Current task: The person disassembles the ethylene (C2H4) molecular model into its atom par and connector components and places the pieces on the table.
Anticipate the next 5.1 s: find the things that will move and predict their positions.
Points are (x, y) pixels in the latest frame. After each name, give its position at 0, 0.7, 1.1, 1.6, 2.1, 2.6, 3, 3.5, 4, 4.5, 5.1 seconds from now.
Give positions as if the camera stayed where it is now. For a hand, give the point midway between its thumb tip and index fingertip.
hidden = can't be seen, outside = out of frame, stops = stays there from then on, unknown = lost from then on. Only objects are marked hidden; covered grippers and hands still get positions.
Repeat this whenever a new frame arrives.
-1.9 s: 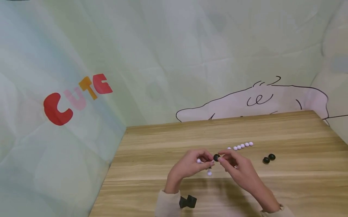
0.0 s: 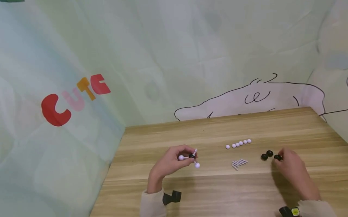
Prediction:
black atom ball: (191, 156) (196, 156) (199, 156) (201, 153) (201, 154) (217, 160) (217, 161) (206, 155) (190, 145) (202, 154) (207, 157)
white atom ball: (181, 158) (185, 157) (188, 157) (191, 154) (192, 155) (210, 154) (210, 157) (199, 147) (186, 135) (212, 149) (220, 159)
white atom ball: (197, 165) (201, 165) (203, 166) (202, 162) (202, 162) hidden hidden hidden hidden (191, 154) (202, 147)
short white connector rod: (195, 151) (200, 151) (203, 151) (206, 150) (207, 150) (224, 161) (222, 160) (225, 164) hidden hidden hidden
short white connector rod: (186, 157) (191, 157) (194, 156) (196, 154) (197, 154) (214, 158) (213, 160) (203, 152) (188, 141) (207, 152) (213, 158)
short white connector rod: (195, 161) (199, 161) (201, 161) hidden hidden hidden hidden hidden hidden (197, 155) (205, 152)
left hand: (189, 156) (192, 156) (195, 156) (197, 153) (198, 155) (209, 160) (212, 161) (199, 155) (185, 145) (199, 154) (207, 157)
right hand: (269, 156) (267, 157) (267, 157) (267, 157) (268, 155) (223, 155) (217, 159) (223, 163) (227, 169) (223, 160) (211, 158)

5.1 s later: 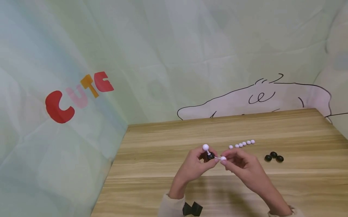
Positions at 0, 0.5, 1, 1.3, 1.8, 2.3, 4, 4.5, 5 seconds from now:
black atom ball: (210, 157) (208, 156) (199, 151) (194, 148) (207, 156) (207, 157) hidden (187, 140) (202, 150)
white atom ball: (223, 159) (222, 162) (245, 153) (235, 149) (223, 148) stops
white atom ball: (206, 147) (204, 146) (195, 143) (189, 142) (200, 151) (200, 151) hidden (184, 131) (205, 139)
short white connector rod: (217, 158) (216, 159) (207, 152) (202, 148) (214, 154) (215, 155) (215, 155) (227, 166) (236, 174)
short white connector rod: (208, 153) (207, 152) (197, 147) (192, 145) (204, 154) (203, 154) hidden (185, 136) (203, 145)
right hand: (215, 158) (213, 161) (232, 152) (225, 148) (217, 147) (214, 145) (213, 158) (230, 171) (228, 170)

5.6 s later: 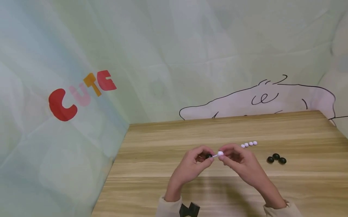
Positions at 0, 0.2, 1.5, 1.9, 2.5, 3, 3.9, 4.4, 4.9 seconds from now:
black atom ball: (209, 157) (210, 159) hidden hidden (198, 158) (198, 156) (204, 163) (176, 150) (199, 156)
white atom ball: (220, 154) (221, 157) hidden (231, 146) (217, 150) stops
short white connector rod: (215, 156) (216, 158) (207, 165) (194, 154) (206, 157) (205, 155) (210, 165) (225, 171) (237, 176)
left hand: (208, 156) (208, 159) (194, 163) (184, 156) (195, 158) (194, 155) (199, 162) (172, 149) (193, 155)

